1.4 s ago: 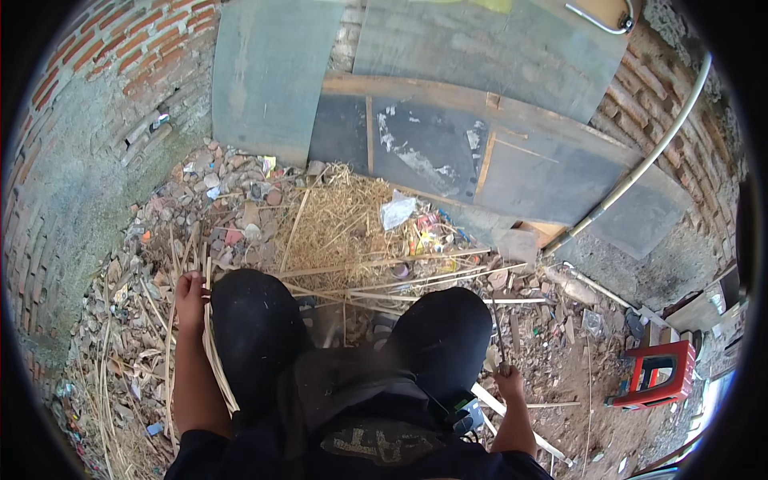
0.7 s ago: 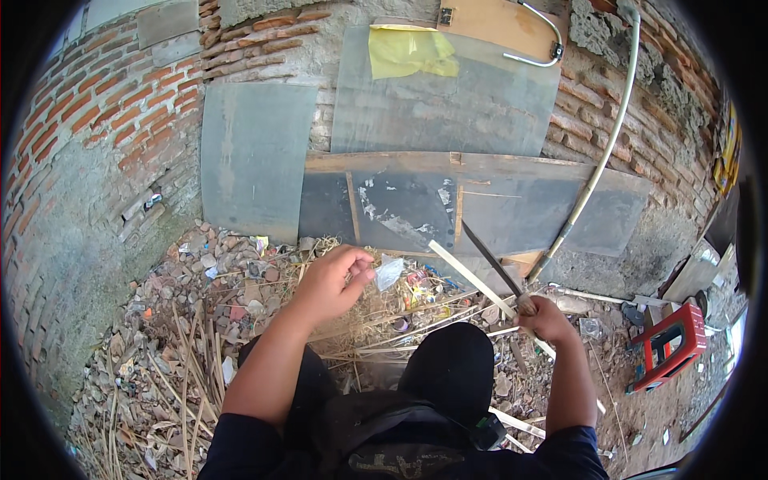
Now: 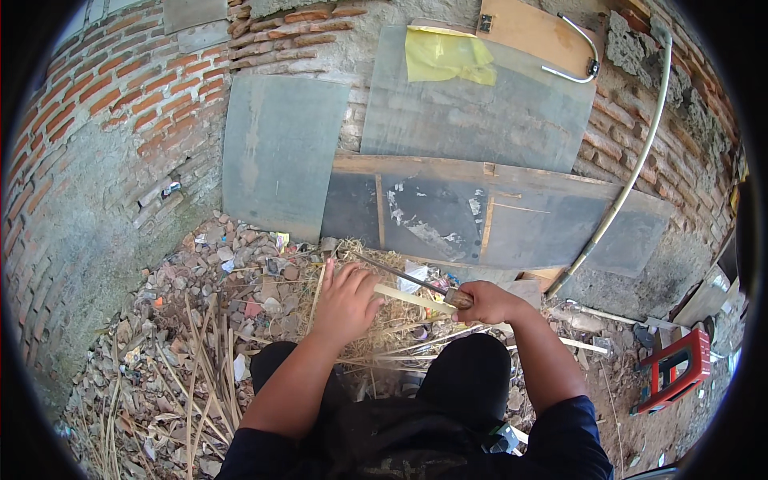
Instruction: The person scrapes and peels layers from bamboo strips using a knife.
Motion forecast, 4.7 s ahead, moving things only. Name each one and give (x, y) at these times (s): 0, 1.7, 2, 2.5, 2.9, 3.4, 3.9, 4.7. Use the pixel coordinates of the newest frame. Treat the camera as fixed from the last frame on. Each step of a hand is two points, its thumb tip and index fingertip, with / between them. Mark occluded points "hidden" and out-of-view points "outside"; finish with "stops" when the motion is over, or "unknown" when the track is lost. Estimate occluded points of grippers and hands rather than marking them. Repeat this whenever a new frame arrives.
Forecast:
long knife with wooden handle: (414, 281) (351, 274) (329, 300) (349, 267) (324, 316) (323, 307) (334, 293) (327, 324)
long pale bamboo strip: (462, 312) (348, 285) (352, 284) (351, 275) (347, 277) (351, 277) stops
left hand: (382, 298)/(377, 280) (263, 424)/(257, 436) (265, 421)/(257, 432) (263, 417)/(255, 427) (262, 417)/(255, 428) (258, 421)/(251, 433) (259, 422)/(250, 434) (260, 417)/(252, 428)
right hand: (455, 319)/(462, 307) (409, 297)/(405, 287) (393, 302)/(387, 292) (406, 286)/(402, 275) (393, 306)/(384, 299) (392, 303)/(385, 297) (400, 302)/(393, 294) (395, 309)/(388, 306)

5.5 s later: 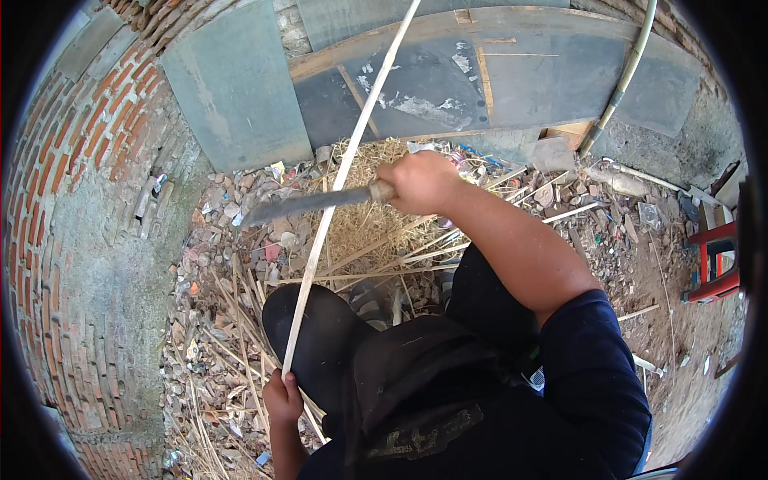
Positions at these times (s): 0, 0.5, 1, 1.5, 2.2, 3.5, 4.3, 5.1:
long knife with wooden handle: (319, 202) (342, 157) (312, 251) (328, 145) (351, 137) (317, 199) (312, 248) (315, 232)
long pale bamboo strip: (340, 182) (343, 185) (330, 188) (324, 183) (334, 180) (314, 186) (317, 195) (316, 196)
right hand: (400, 198)/(393, 185) (409, 173)/(411, 164) (385, 217)/(379, 213) (405, 167)/(402, 156) (421, 160)/(418, 148) (399, 190)/(395, 183) (388, 219)/(381, 214) (393, 210)/(385, 205)

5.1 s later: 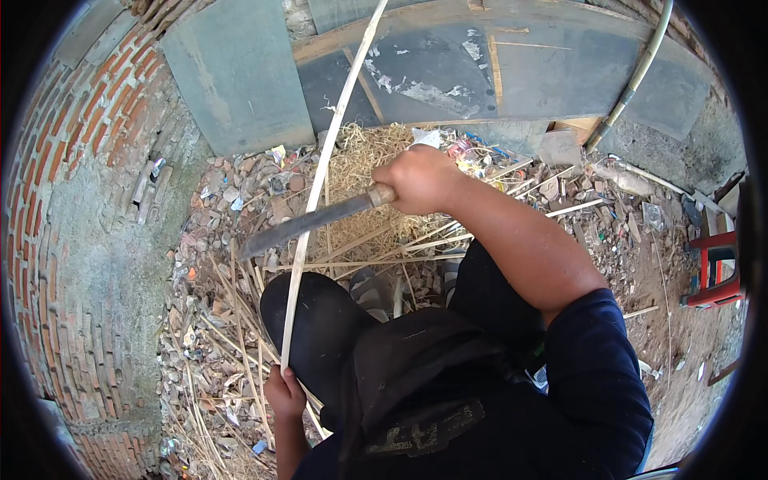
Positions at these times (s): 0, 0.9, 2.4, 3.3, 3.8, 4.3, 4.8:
long knife with wooden handle: (317, 218) (361, 136) (348, 125) (326, 203) (327, 202) (320, 201) (334, 148)
long pale bamboo strip: (318, 180) (315, 186) (329, 188) (351, 180) (332, 168) (320, 169) (317, 171)
left hand: (288, 366)/(289, 375) (285, 363)/(285, 370) (277, 391)/(276, 399) (270, 366)/(272, 366) (272, 358)/(282, 369) (280, 356)/(281, 366) (281, 356)/(281, 365)
right hand: (399, 197)/(390, 191) (408, 159)/(406, 149) (426, 150)/(422, 138) (412, 188)/(403, 179) (410, 187)/(405, 178) (408, 191)/(400, 181) (414, 169)/(409, 158)

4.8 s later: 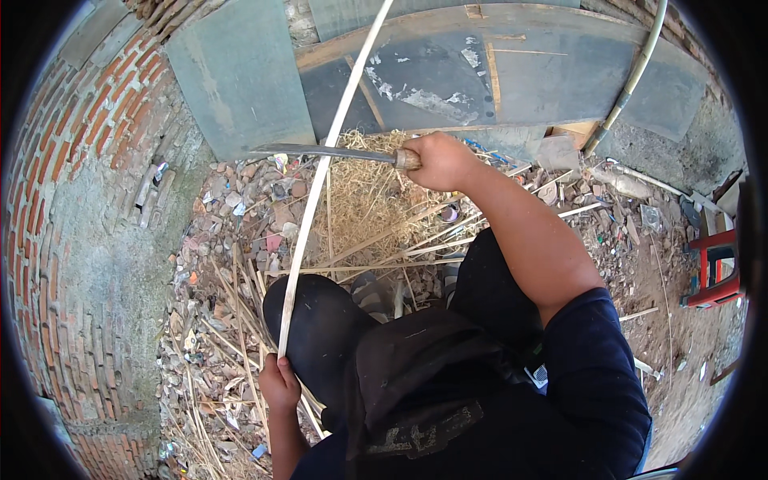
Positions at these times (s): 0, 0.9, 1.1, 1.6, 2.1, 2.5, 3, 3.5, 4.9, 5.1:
long knife with wooden handle: (336, 152) (325, 209) (320, 201) (323, 225) (335, 156) (349, 149) (321, 213) (325, 184) (331, 171) (342, 190)
long pale bamboo strip: (319, 175) (312, 181) (307, 185) (320, 183) (317, 183) (322, 183) (313, 180) (302, 180) (304, 188) (340, 188)
right hand: (413, 173)/(409, 161) (402, 203)/(398, 195) (399, 195)/(395, 190) (401, 206)/(394, 199) (407, 179)/(406, 172) (412, 169)/(410, 162) (401, 202)/(397, 195) (409, 186)/(407, 180) (403, 183)/(400, 173) (415, 191)/(414, 181)

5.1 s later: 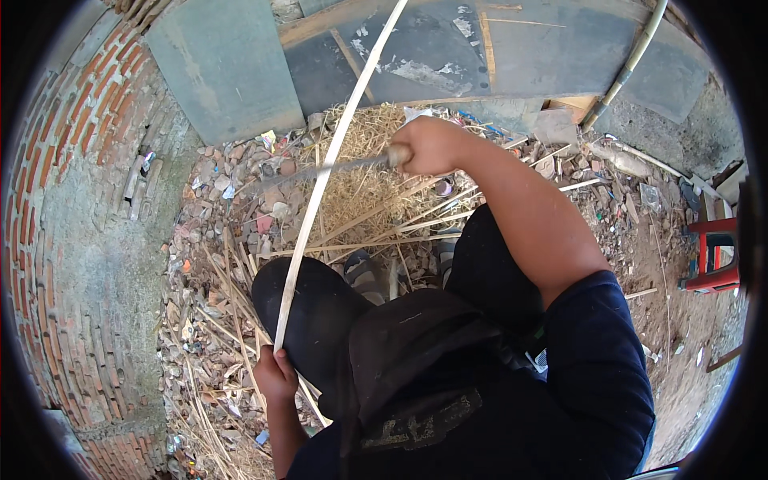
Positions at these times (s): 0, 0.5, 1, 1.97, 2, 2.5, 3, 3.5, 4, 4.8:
long knife with wooden handle: (326, 169) (308, 197) (306, 164) (307, 202) (306, 202) (323, 121) (302, 196) (301, 204) (319, 133) (339, 136)
long pale bamboo strip: (326, 168) (322, 166) (323, 161) (318, 161) (317, 161) (311, 158) (303, 160) (294, 158) (305, 168) (334, 175)
right hand: (404, 167)/(402, 157) (387, 166)/(386, 163) (389, 161)/(388, 153) (390, 181)/(384, 174) (389, 182)/(384, 175) (402, 146)/(402, 139) (388, 177)/(384, 169) (385, 185)/(379, 179) (388, 155)/(390, 145) (399, 148)/(402, 145)

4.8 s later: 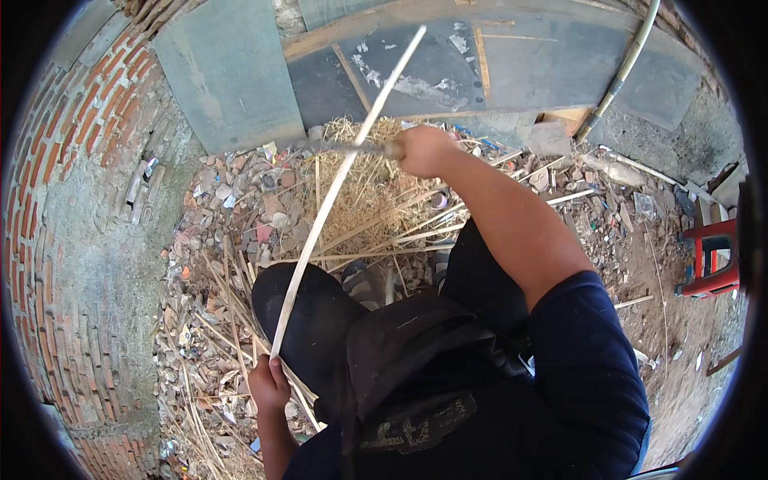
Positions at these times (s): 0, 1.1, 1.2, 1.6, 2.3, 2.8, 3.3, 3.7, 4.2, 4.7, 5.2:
long knife with wooden handle: (342, 148) (369, 124) (406, 79) (419, 52) (441, 43) (546, 254) (566, 325) (536, 288) (537, 304) (541, 313) hidden
long pale bamboo strip: (336, 186) (332, 196) (333, 203) (297, 205) (253, 328) hidden hidden hidden hidden hidden hidden
left hand: (274, 357)/(274, 369) (266, 381)/(266, 388) (265, 385)/(264, 394) (270, 394)/(272, 399) (305, 417)/(291, 417) (308, 379)/(304, 383) (251, 281)/(257, 281) (240, 251)/(261, 258) (251, 254)/(279, 260) (257, 257)/(284, 260) (259, 254)/(287, 259)
right hand: (399, 160)/(402, 157) (419, 139)/(417, 131) (434, 122)/(440, 115) (447, 111)/(457, 103) (467, 102)/(477, 99) (545, 293)/(554, 287) (560, 361)/(563, 364) (551, 319)/(554, 319) (543, 321)/(547, 315) (544, 329)/(547, 323) (542, 336)/(548, 328)

